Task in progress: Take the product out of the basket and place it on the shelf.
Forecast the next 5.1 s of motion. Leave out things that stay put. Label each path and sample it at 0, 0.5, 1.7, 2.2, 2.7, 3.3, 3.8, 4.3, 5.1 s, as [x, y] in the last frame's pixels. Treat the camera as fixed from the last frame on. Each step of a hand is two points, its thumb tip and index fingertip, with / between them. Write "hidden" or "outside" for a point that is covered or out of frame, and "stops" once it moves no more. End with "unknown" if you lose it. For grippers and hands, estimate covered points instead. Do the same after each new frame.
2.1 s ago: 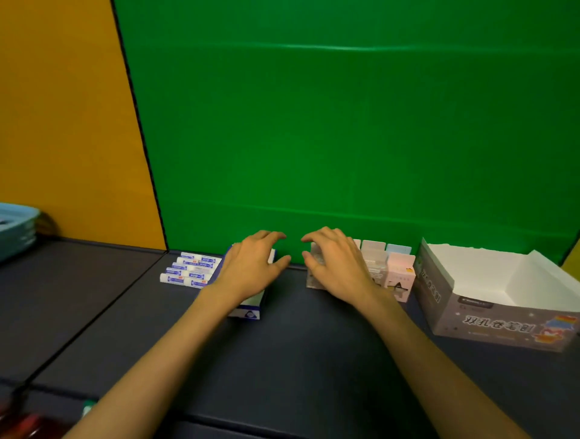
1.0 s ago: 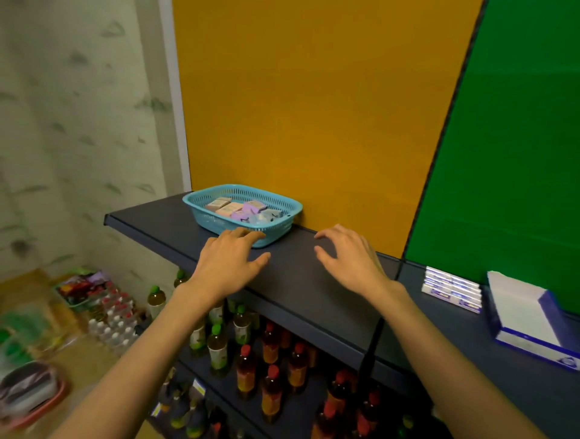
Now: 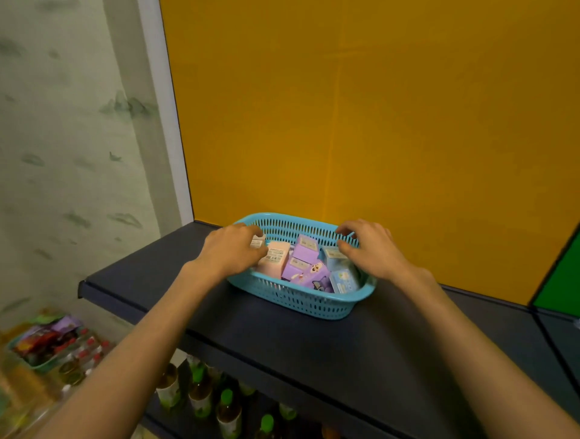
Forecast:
grey-beige small carton: [257, 242] hidden [238, 206] [330, 228] outside outside outside outside outside
purple small carton: [306, 248] [306, 248] [299, 231] [380, 238] outside hidden outside outside outside
left hand: [268, 243]/[262, 230] [263, 245]/[262, 240] [250, 205]/[254, 209] [342, 228]/[345, 217] outside outside outside outside outside
right hand: [337, 241]/[336, 230] [312, 236]/[318, 224] [295, 243]/[308, 234] [376, 244]/[378, 230] outside unknown

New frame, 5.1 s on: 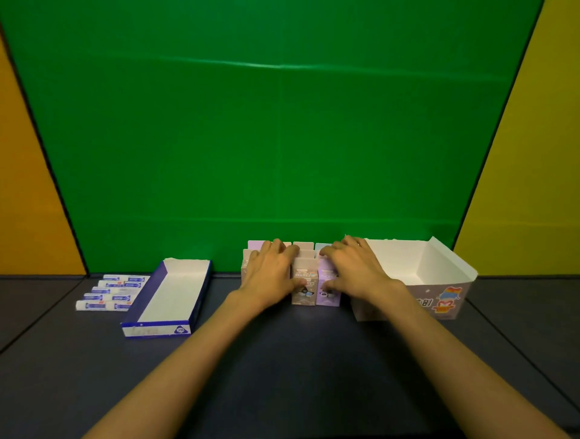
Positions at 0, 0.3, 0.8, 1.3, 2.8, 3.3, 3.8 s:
left hand: [306, 278]/[296, 248] [264, 268]/[259, 245] [66, 307]/[61, 284] outside outside outside outside
right hand: [319, 284]/[321, 252] [280, 263]/[277, 249] [110, 291]/[110, 274] outside outside outside outside

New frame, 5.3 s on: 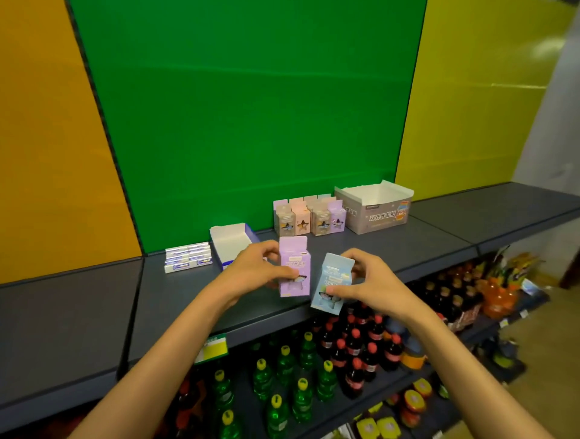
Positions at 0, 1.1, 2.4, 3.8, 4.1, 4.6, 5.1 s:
purple small carton: [295, 268] [290, 226] stops
light blue small carton: [332, 284] [306, 221] stops
left hand: [297, 274]/[292, 258] [291, 230]/[282, 220] [162, 257]/[139, 243] outside outside outside outside
right hand: [328, 292]/[336, 271] [304, 223]/[304, 205] [186, 242]/[175, 235] outside outside outside outside

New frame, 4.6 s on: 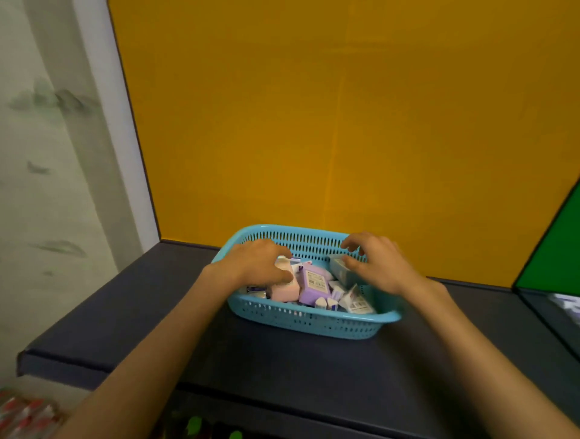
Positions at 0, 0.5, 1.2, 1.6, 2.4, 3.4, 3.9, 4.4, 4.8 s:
pink small carton: [285, 283] [288, 280] [275, 234] [288, 236] outside outside outside outside outside
white and blue eraser: hidden hidden hidden [362, 282] outside outside outside outside outside
left hand: [291, 274]/[293, 253] [289, 299]/[296, 266] [279, 240]/[277, 230] [289, 245]/[285, 233] outside outside outside outside outside
right hand: [341, 256]/[340, 245] [354, 292]/[342, 287] [346, 303]/[340, 289] [362, 288]/[366, 279] outside outside outside outside outside

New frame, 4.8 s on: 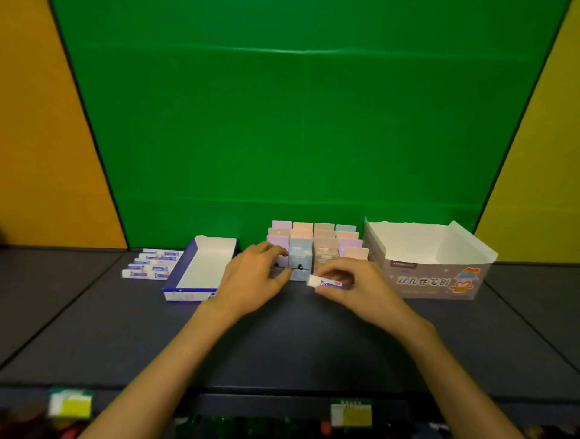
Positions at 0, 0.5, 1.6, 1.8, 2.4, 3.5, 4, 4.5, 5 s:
white and blue eraser: [324, 282] [191, 283] [162, 282] stops
left hand: [290, 268]/[287, 251] [132, 282]/[135, 263] outside outside outside outside outside outside outside
right hand: [317, 290]/[313, 275] [181, 290]/[179, 279] [96, 270]/[104, 265] outside/[0, 261] outside outside outside outside outside

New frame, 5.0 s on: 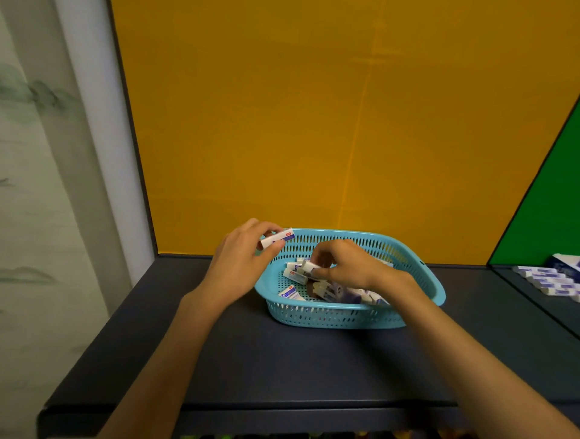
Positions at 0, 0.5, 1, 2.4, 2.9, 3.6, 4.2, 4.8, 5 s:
white and blue eraser: [277, 238] [389, 262] outside [569, 296] [574, 297] [574, 297] hidden hidden hidden
white and blue eraser: [313, 270] [447, 282] outside outside outside outside hidden hidden hidden
left hand: [283, 239]/[284, 230] [390, 264]/[386, 255] outside [572, 298]/[563, 289] outside/[565, 283] [542, 326]/[506, 298] [395, 404]/[357, 359] [306, 293]/[290, 272] [302, 268]/[293, 253]
right hand: [311, 272]/[313, 267] [429, 282]/[422, 277] outside outside outside [545, 308]/[530, 300] [431, 332]/[419, 324] [364, 277]/[356, 269] [357, 263]/[350, 257]

